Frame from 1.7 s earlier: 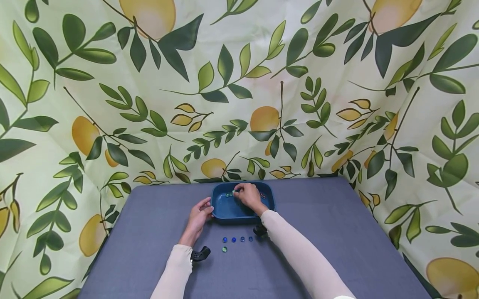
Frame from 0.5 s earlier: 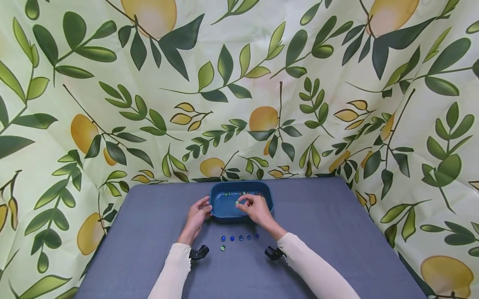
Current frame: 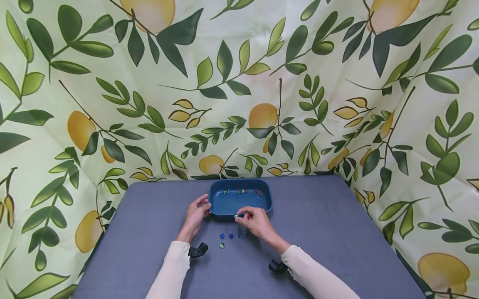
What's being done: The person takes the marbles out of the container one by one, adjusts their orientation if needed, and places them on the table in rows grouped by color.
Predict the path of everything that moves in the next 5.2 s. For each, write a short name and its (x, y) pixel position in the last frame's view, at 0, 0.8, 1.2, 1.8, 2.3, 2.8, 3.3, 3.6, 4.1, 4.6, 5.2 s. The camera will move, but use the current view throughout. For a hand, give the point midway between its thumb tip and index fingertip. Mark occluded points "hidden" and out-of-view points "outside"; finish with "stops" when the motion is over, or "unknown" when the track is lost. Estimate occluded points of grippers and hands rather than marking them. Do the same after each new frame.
green glass marble: (236, 217) (231, 237) (231, 241) stops
right hand: (238, 220) (233, 240) (233, 246) (233, 246) (233, 247) (236, 243) (240, 228) (243, 215) (245, 197) (246, 185) (244, 182)

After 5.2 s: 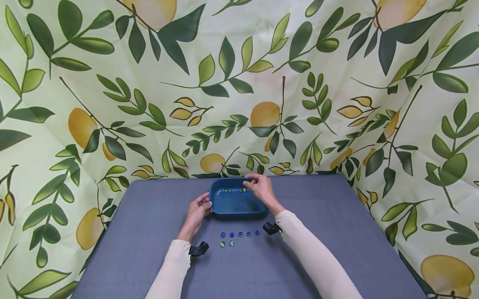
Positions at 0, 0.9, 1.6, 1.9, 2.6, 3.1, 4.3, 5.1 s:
green glass marble: (245, 190) hidden (244, 191) (244, 192) (243, 191) (243, 186) (241, 206) (240, 229)
right hand: (246, 181) (243, 188) (245, 190) (245, 191) (244, 190) (244, 185) (243, 209) (240, 232)

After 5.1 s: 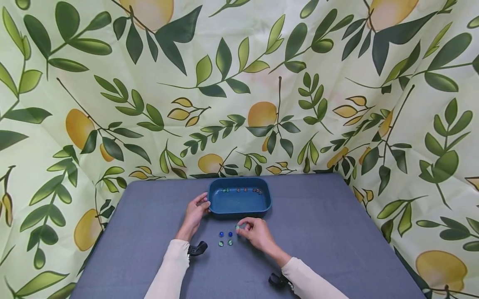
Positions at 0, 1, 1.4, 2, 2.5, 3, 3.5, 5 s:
green glass marble: (238, 228) (240, 239) stops
right hand: (239, 231) (241, 243) (241, 243) (241, 243) (249, 221) (243, 194) (234, 186) (225, 191)

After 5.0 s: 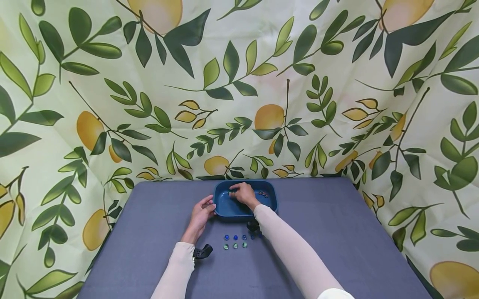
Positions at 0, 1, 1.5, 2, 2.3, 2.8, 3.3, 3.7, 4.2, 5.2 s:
green glass marble: hidden (232, 196) (232, 193) (232, 188) (235, 188) (241, 192) (247, 203) (251, 216) (253, 230) (254, 244)
right hand: (231, 193) (231, 195) (232, 193) (232, 189) (235, 189) (242, 194) (249, 204) (253, 218) (256, 234) (257, 247)

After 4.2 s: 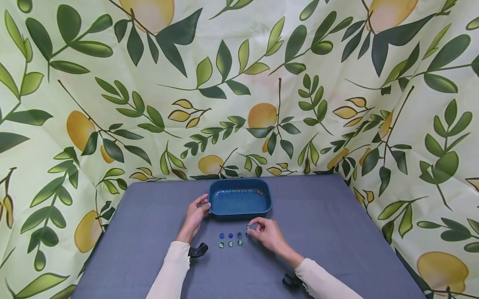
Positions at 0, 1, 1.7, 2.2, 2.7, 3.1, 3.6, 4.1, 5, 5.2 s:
green glass marble: (248, 228) (249, 241) stops
right hand: (250, 231) (252, 245) (252, 244) (255, 221) (253, 196) (247, 186) (239, 183) (236, 185) (234, 189) (234, 190)

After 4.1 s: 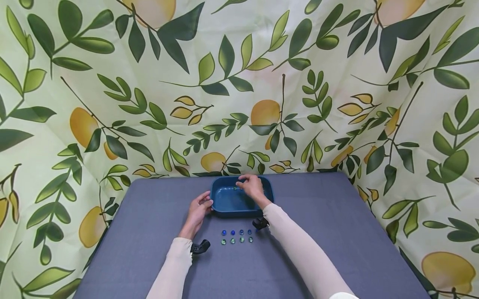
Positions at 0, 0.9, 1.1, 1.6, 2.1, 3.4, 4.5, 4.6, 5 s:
green glass marble: (237, 188) (237, 188) (236, 190) (236, 191) (236, 191) (242, 188) (258, 215) (258, 217) (261, 227)
right hand: (239, 182) (236, 187) (236, 188) (236, 189) (236, 191) (245, 190) (260, 218) (261, 221) (264, 231)

